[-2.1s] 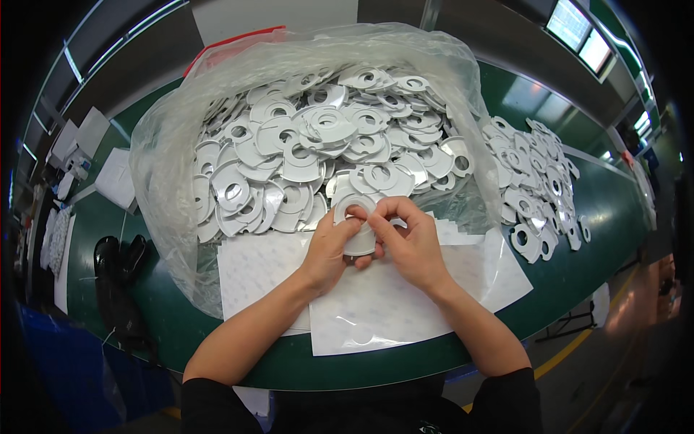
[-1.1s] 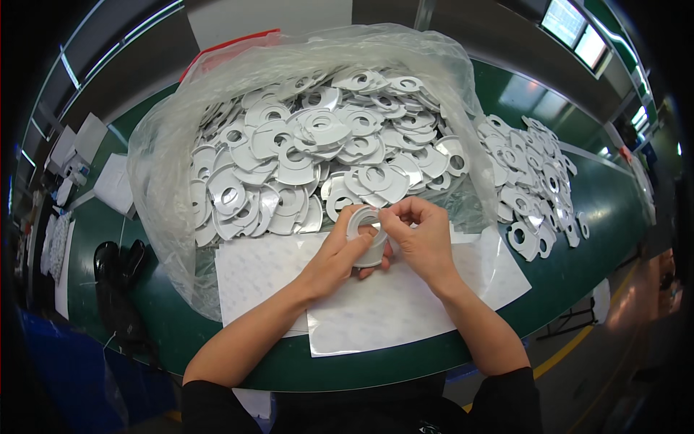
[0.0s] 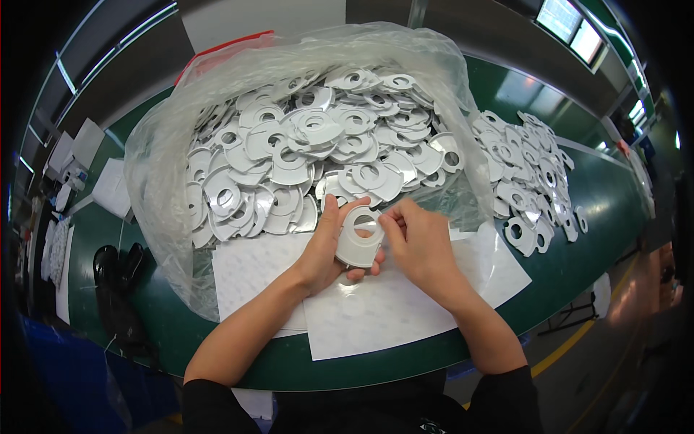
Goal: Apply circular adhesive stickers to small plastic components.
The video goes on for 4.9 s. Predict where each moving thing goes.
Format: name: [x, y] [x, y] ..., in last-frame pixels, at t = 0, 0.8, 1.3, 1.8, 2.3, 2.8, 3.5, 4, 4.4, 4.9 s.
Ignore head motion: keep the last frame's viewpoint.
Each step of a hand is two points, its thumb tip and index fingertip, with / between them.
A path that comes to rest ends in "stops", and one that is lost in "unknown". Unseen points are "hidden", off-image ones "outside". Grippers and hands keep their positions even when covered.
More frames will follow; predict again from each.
white plastic plate with hole: hidden hidden hidden hidden [227, 159] [278, 171] [339, 209] [349, 226] stops
white sticker sheet: [408, 295] [408, 295] [405, 302] [374, 289] [373, 291] [375, 289] [420, 279] [417, 276] [422, 274] [411, 275]
left hand: [323, 191]/[372, 203] [245, 197]/[228, 173] [218, 175]/[205, 148] [224, 199]/[229, 165] [216, 167]/[225, 138] [255, 145]/[312, 160] [302, 176]/[366, 191] [322, 190]/[378, 213] [325, 190]/[379, 213] [318, 194]/[373, 216]
right hand: [382, 221]/[390, 224] [494, 160]/[492, 150] [327, 317]/[316, 296] [313, 301]/[304, 283] [324, 304]/[304, 271] [412, 280]/[407, 242] [360, 330]/[356, 312] [352, 333]/[350, 326] [370, 365]/[370, 357] [377, 216]/[377, 219]

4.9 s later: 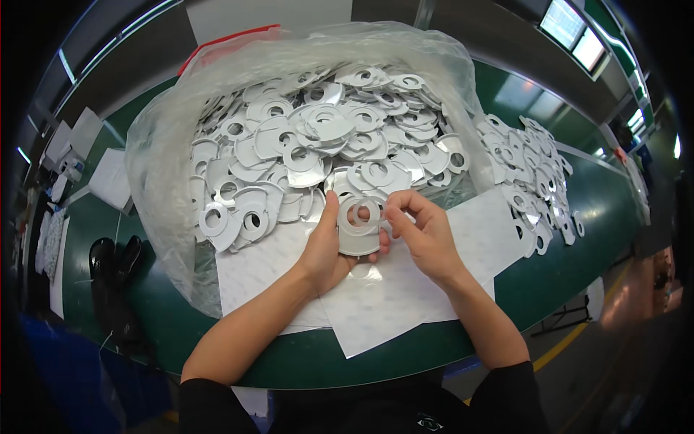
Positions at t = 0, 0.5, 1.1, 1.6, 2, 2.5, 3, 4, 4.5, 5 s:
white plastic plate with hole: [359, 227] [358, 226] [358, 228] [357, 227] [357, 229] [366, 236] [369, 241] [367, 238] hidden hidden
white sticker sheet: [421, 271] [421, 271] [421, 271] [421, 271] [421, 271] [421, 271] [421, 271] [421, 271] [421, 271] [415, 287]
clear ring sticker: [367, 213] [359, 214] [358, 215] [356, 214] [355, 214] [365, 225] [373, 229] [372, 227] hidden hidden
left hand: [327, 190]/[381, 213] [326, 190]/[377, 215] [327, 192]/[377, 216] [334, 193]/[368, 214] [364, 220]/[370, 222] [379, 230]/[385, 231] [337, 191]/[392, 232] [343, 185]/[391, 226] [267, 237]/[254, 213] [263, 222]/[245, 215]
right hand: [387, 213]/[386, 216] [374, 216]/[374, 218] [374, 217]/[375, 223] [372, 220]/[374, 223] [377, 217]/[379, 215] [384, 216]/[380, 213] [377, 217]/[397, 221] [391, 213]/[397, 219] [514, 160]/[504, 155] [344, 312]/[340, 291]

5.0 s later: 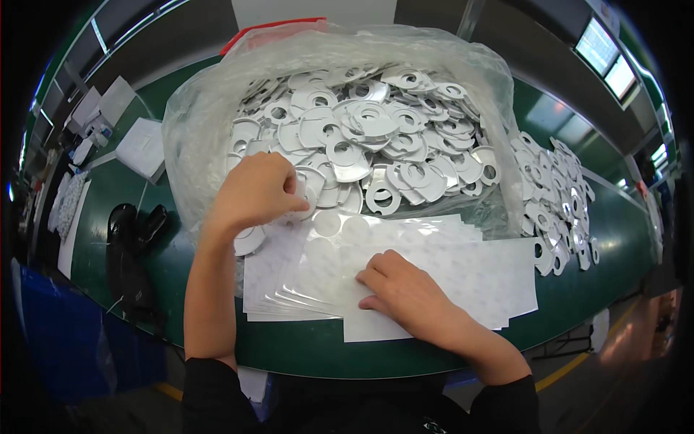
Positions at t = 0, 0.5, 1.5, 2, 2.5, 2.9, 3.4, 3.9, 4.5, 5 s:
white plastic plate with hole: [295, 197] [384, 219] [393, 227] stops
clear ring sticker: hidden hidden [399, 214] [398, 213] [425, 195] [415, 203] [397, 211] [395, 212] stops
left hand: [298, 207]/[281, 198] [372, 176]/[405, 202] [366, 190]/[411, 215] [369, 190]/[409, 214] [379, 230]/[401, 204] [377, 205]/[402, 204] [373, 192]/[409, 206] [373, 193]/[408, 207] [393, 210]/[403, 202] [397, 221]/[401, 199]
right hand: [366, 306]/[366, 284] [371, 305]/[375, 293] [420, 217]/[429, 213] [418, 219]/[428, 214] [443, 201]/[455, 202] [433, 208]/[444, 205] [415, 220]/[426, 215] [414, 219]/[424, 216] [412, 223]/[423, 217] [424, 218]/[423, 202]

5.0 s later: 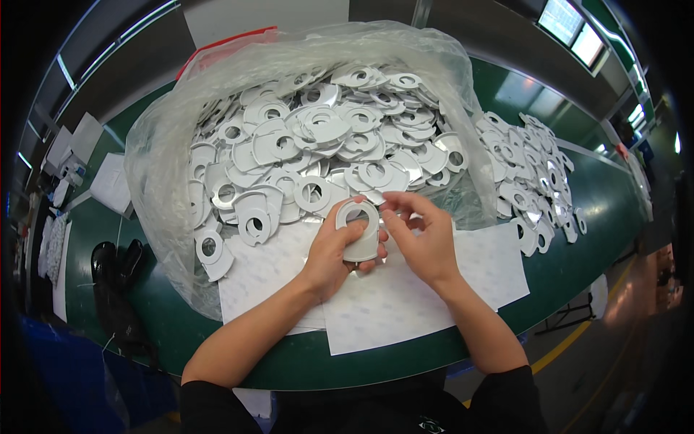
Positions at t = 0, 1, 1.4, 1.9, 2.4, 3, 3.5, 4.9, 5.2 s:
white plastic plate with hole: [358, 231] [371, 247] [372, 236] hidden hidden hidden hidden hidden hidden
white plastic plate with hole: hidden hidden hidden [258, 210] [286, 200] [344, 236] [349, 223] [357, 235] [357, 235]
clear ring sticker: [357, 219] [374, 235] [378, 224] hidden hidden hidden hidden hidden hidden
clear ring sticker: hidden hidden hidden hidden hidden hidden [378, 224] [358, 222] [357, 223]
left hand: [361, 225]/[365, 200] [340, 199]/[372, 203] [344, 195]/[381, 207] [262, 236]/[248, 226] [281, 201]/[267, 203] [347, 262]/[344, 228] [333, 187]/[370, 208] [327, 198]/[378, 224] [329, 198]/[375, 225]
right hand: [389, 218]/[386, 201] [377, 240]/[407, 237] [400, 215]/[402, 218] [409, 208]/[408, 197] [352, 288]/[353, 267] [358, 297]/[344, 283] [391, 236]/[404, 221] [376, 224]/[383, 219] [375, 224]/[382, 219]

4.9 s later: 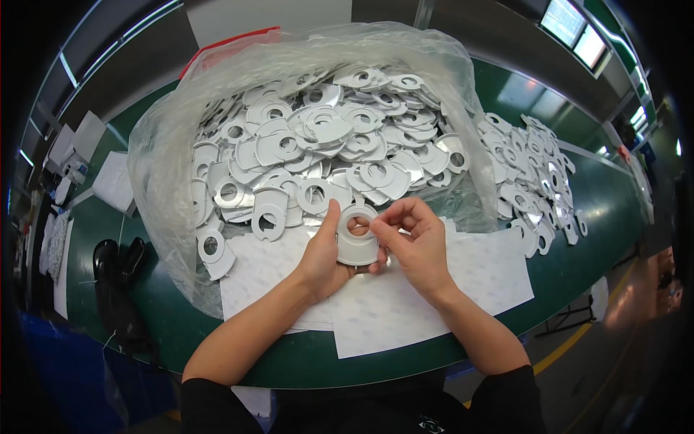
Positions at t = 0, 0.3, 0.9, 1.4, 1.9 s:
white plastic plate with hole: [358, 235] [358, 235] [354, 239] [358, 242] [366, 249]
clear ring sticker: [359, 222] [358, 223] [353, 224] [358, 229] [367, 237]
left hand: [329, 198]/[379, 225] [331, 198]/[376, 225] [359, 233]/[370, 226] [360, 241]/[371, 214] [367, 253]/[382, 221]
right hand: [377, 224]/[384, 219] [376, 224]/[383, 219] [373, 229]/[380, 219] [395, 221]/[391, 205] [385, 227]/[380, 224]

